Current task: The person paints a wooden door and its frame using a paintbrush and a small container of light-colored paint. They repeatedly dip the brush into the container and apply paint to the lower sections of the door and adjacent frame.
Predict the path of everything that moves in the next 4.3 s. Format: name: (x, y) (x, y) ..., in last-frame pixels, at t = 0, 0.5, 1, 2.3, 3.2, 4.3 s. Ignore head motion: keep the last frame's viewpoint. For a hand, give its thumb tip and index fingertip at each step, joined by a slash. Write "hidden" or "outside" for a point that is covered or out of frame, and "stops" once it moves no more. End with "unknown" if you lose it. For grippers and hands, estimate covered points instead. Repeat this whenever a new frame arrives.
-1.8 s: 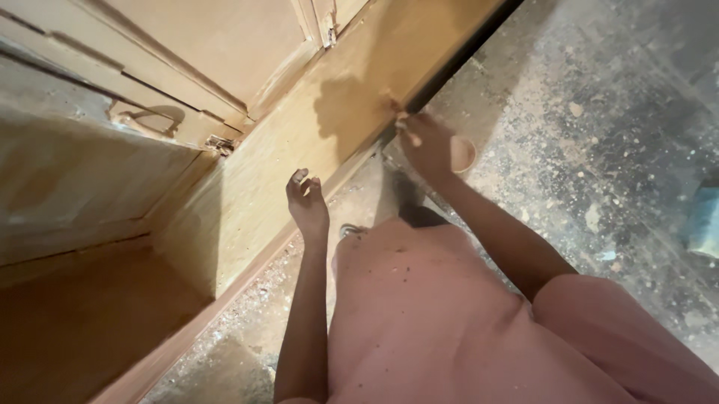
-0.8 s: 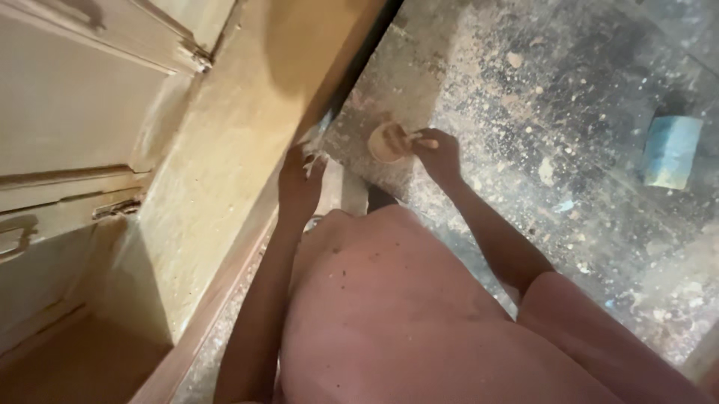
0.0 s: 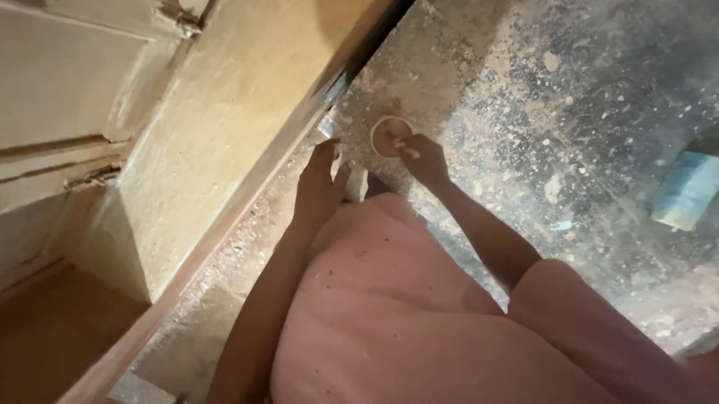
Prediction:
wide paintbrush: (399, 144) (407, 140) (415, 151) (429, 158) outside outside
left hand: (349, 164)/(339, 140) (351, 167)/(340, 144) (353, 171)/(349, 146) (310, 179)/(313, 161) (342, 61)/(338, 45) outside
right hand: (401, 150)/(400, 142) (412, 143)/(414, 136) (423, 163)/(425, 156) (449, 166)/(455, 163) (536, 18)/(528, 14) outside

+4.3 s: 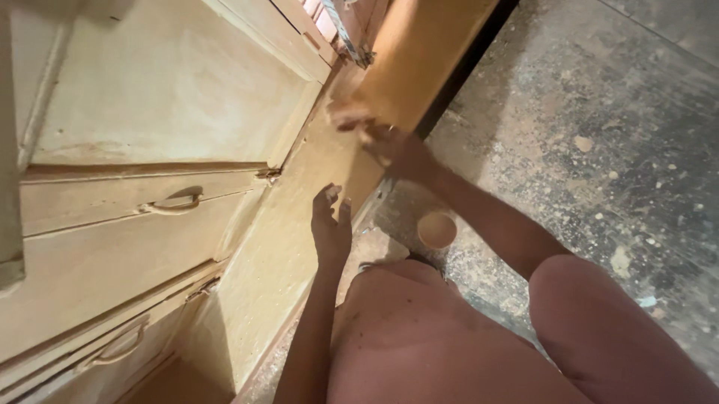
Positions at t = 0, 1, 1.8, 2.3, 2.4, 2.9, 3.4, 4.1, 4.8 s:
wide paintbrush: (357, 120) (436, 40) (424, 33) (410, 102) (418, 95) (465, 32) (443, 67) (372, 132) (356, 163)
left hand: (346, 201)/(335, 188) (359, 181)/(349, 167) (360, 182)/(348, 168) (360, 180)/(345, 162) (360, 182)/(346, 164) (374, 167)/(361, 148) (373, 169)/(359, 152) (335, 181)/(322, 167) (326, 182)/(314, 164)
right hand: (374, 155)/(365, 144) (442, 55)/(441, 45) (437, 53)/(432, 44) (417, 117)/(416, 110) (424, 101)/(420, 95) (466, 40)/(464, 32) (450, 74)/(450, 64) (382, 136)/(375, 127) (366, 177)/(361, 169)

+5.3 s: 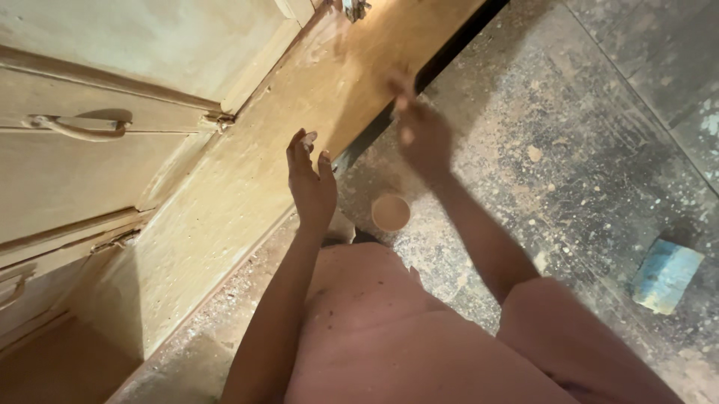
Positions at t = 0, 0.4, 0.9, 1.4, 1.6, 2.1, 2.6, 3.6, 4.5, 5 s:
wide paintbrush: (402, 95) (377, 147) (335, 197) (356, 232) (374, 235) (403, 249) (391, 243) (391, 240) (398, 250) (398, 232)
left hand: (323, 153)/(312, 134) (303, 155)/(292, 139) (289, 187)/(268, 167) (224, 269)/(220, 257) (247, 285)/(246, 275) (315, 286)/(310, 271) (352, 285)/(346, 271) (360, 281)/(357, 269) (353, 279)/(350, 270) (324, 303)/(324, 295)
right hand: (402, 112)/(399, 103) (384, 162)/(385, 151) (342, 215)/(333, 198) (378, 235)/(380, 229) (395, 241)/(399, 237) (407, 252)/(415, 246) (394, 249)/(393, 245) (394, 246)/(393, 239) (417, 275)/(405, 270) (424, 233)/(425, 227)

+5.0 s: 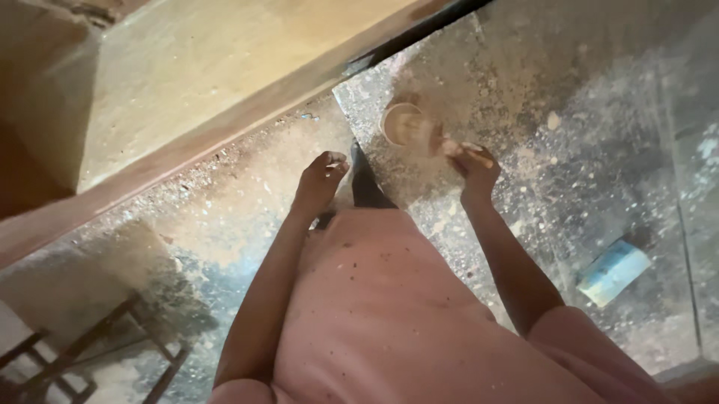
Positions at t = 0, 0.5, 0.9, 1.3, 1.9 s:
wide paintbrush: (436, 140) (409, 126) (353, 55) outside outside
left hand: (345, 165)/(341, 160) (243, 191)/(245, 183) (149, 251)/(158, 244) outside outside
right hand: (462, 152)/(464, 147) (448, 146)/(446, 141) (397, 99)/(387, 79) (73, 49)/outside outside

